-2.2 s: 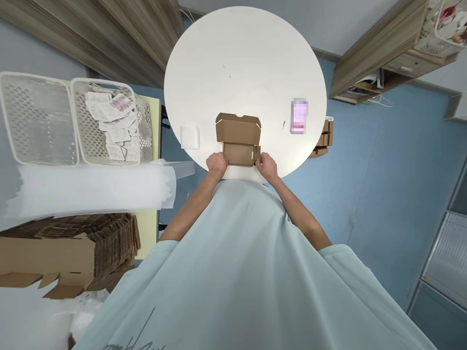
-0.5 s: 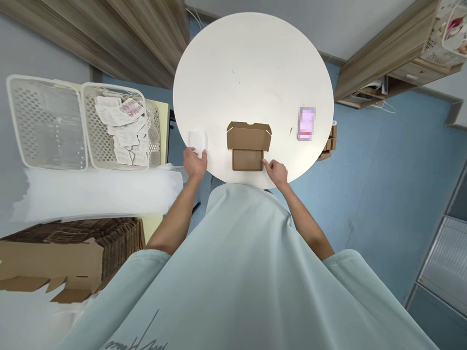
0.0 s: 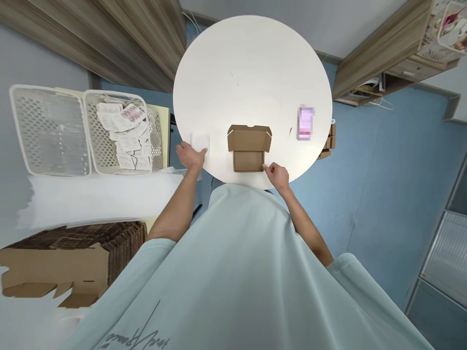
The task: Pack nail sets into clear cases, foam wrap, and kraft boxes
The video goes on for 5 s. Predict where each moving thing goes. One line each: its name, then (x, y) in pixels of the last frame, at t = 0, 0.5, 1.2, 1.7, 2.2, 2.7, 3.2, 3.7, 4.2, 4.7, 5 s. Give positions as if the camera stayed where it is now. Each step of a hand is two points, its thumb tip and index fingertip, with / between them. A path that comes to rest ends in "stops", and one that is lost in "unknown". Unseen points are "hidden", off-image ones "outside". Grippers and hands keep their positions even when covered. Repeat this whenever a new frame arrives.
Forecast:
white foam-wrapped packet: (200, 143) (219, 162) (249, 164) (249, 163) (250, 163) (256, 163) (256, 163) hidden hidden hidden hidden
left hand: (205, 151)/(191, 144) (212, 167)/(210, 166) (240, 166)/(237, 152) (239, 161)/(238, 156) (241, 166)/(245, 159) (234, 139)/(221, 124) (241, 138)/(229, 124) (238, 161)/(236, 148) (239, 169)/(238, 159) (237, 173)/(239, 165) (235, 171)/(238, 165)
right hand: (264, 165)/(270, 173) (254, 167)/(257, 170) (254, 165)/(254, 165) (254, 162)/(254, 165) (254, 161)/(254, 164) (268, 140)/(277, 131) (262, 134)/(264, 124) (265, 162)/(262, 147) (266, 170)/(265, 161) (264, 172)/(262, 170) (265, 172)/(263, 170)

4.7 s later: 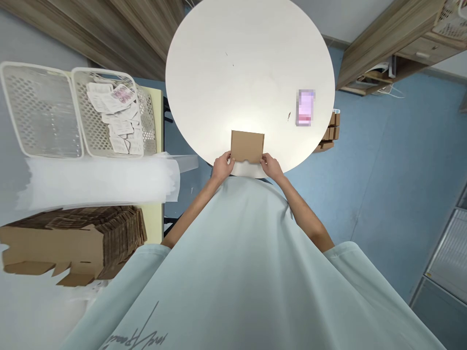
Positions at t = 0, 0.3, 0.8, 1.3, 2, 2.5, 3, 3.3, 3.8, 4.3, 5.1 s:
kraft cardboard mailer box: (247, 146) (247, 147) (248, 144) (248, 150) (248, 150) (248, 149) (248, 150) (248, 153) (249, 157) (248, 164) (247, 188)
left hand: (232, 159)/(235, 152) (231, 158)/(234, 152) (231, 156)/(233, 149) (232, 151)/(234, 152) (233, 151)/(233, 146) (232, 150)/(233, 145) (232, 150)/(233, 145) (232, 154)/(233, 149) (234, 166)/(234, 160) (237, 166)/(232, 166) (230, 197)/(228, 190)
right hand: (261, 160)/(259, 157) (262, 160)/(259, 157) (264, 158)/(262, 153) (265, 149)/(262, 153) (263, 148)/(261, 144) (263, 147)/(261, 144) (262, 146)/(261, 144) (262, 150)/(261, 148) (261, 163)/(262, 157) (257, 171)/(262, 172) (263, 203)/(268, 195)

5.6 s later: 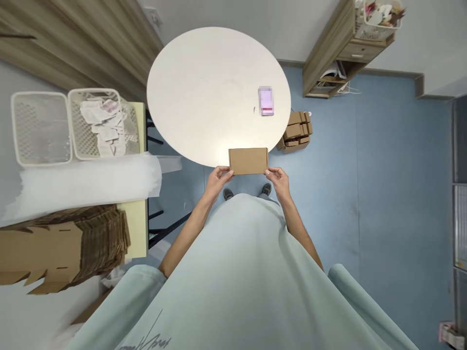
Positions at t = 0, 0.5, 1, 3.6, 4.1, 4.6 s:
kraft cardboard mailer box: (248, 160) (319, 152) (341, 131) (304, 113) stops
left hand: (235, 170)/(230, 170) (307, 159)/(294, 159) (330, 133)/(317, 137) (290, 124)/(284, 122) (309, 110)/(306, 107) (324, 98)/(321, 96)
right hand: (265, 170)/(268, 170) (335, 162)/(328, 164) (355, 140)/(348, 146) unknown

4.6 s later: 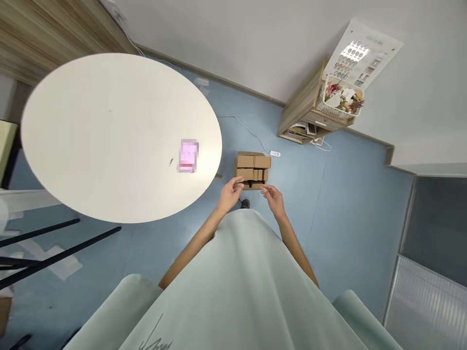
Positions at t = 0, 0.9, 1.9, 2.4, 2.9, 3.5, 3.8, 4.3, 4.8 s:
left hand: (242, 184)/(244, 178) (202, 257)/(206, 243) outside outside outside outside outside outside outside
right hand: (263, 187)/(261, 186) (221, 239)/(223, 230) outside/(1, 270) outside outside outside outside outside outside

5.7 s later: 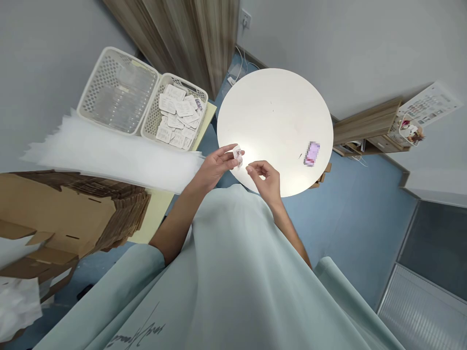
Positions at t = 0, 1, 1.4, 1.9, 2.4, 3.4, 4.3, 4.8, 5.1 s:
card of pink press-on nails: (238, 157) (233, 148) (235, 153) (235, 151) (236, 153) (235, 161) (241, 158) (247, 166) (246, 157)
left hand: (240, 160)/(240, 146) (224, 145)/(221, 141) (228, 149)/(236, 139) (239, 156)/(234, 141) (228, 155)/(224, 142) (234, 167)/(239, 147) (234, 161)/(229, 142) (244, 174)/(251, 159) (249, 169)/(247, 150)
right hand: (246, 164)/(247, 168) (241, 151)/(245, 160) (242, 152)/(242, 162) (235, 162)/(239, 165) (242, 162)/(243, 168) (242, 162)/(244, 168) (251, 151)/(254, 160) (256, 154)/(255, 161) (258, 150)/(257, 157)

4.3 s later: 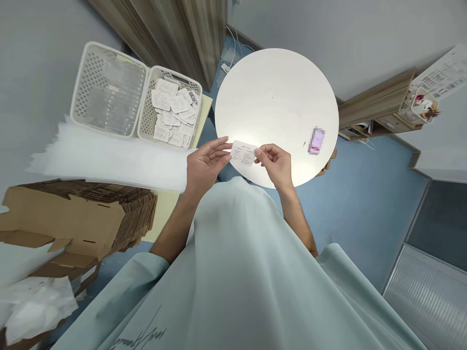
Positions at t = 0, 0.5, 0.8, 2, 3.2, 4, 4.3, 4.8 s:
card of pink press-on nails: (243, 153) (250, 162) (249, 152) (237, 156) (198, 142) (180, 134) (185, 133) (189, 135)
left hand: (236, 157)/(228, 137) (248, 171)/(254, 154) (252, 165)/(248, 144) (229, 158)/(232, 150) (142, 126)/(140, 119) (129, 80)/(118, 69) (132, 78)/(119, 69) (128, 76)/(106, 61)
right hand: (254, 146)/(257, 154) (258, 148)/(258, 155) (260, 143)/(260, 150) (244, 153)/(245, 155) (202, 136)/(205, 135) (180, 135)/(184, 136) (185, 135)/(191, 137) (188, 137)/(195, 138)

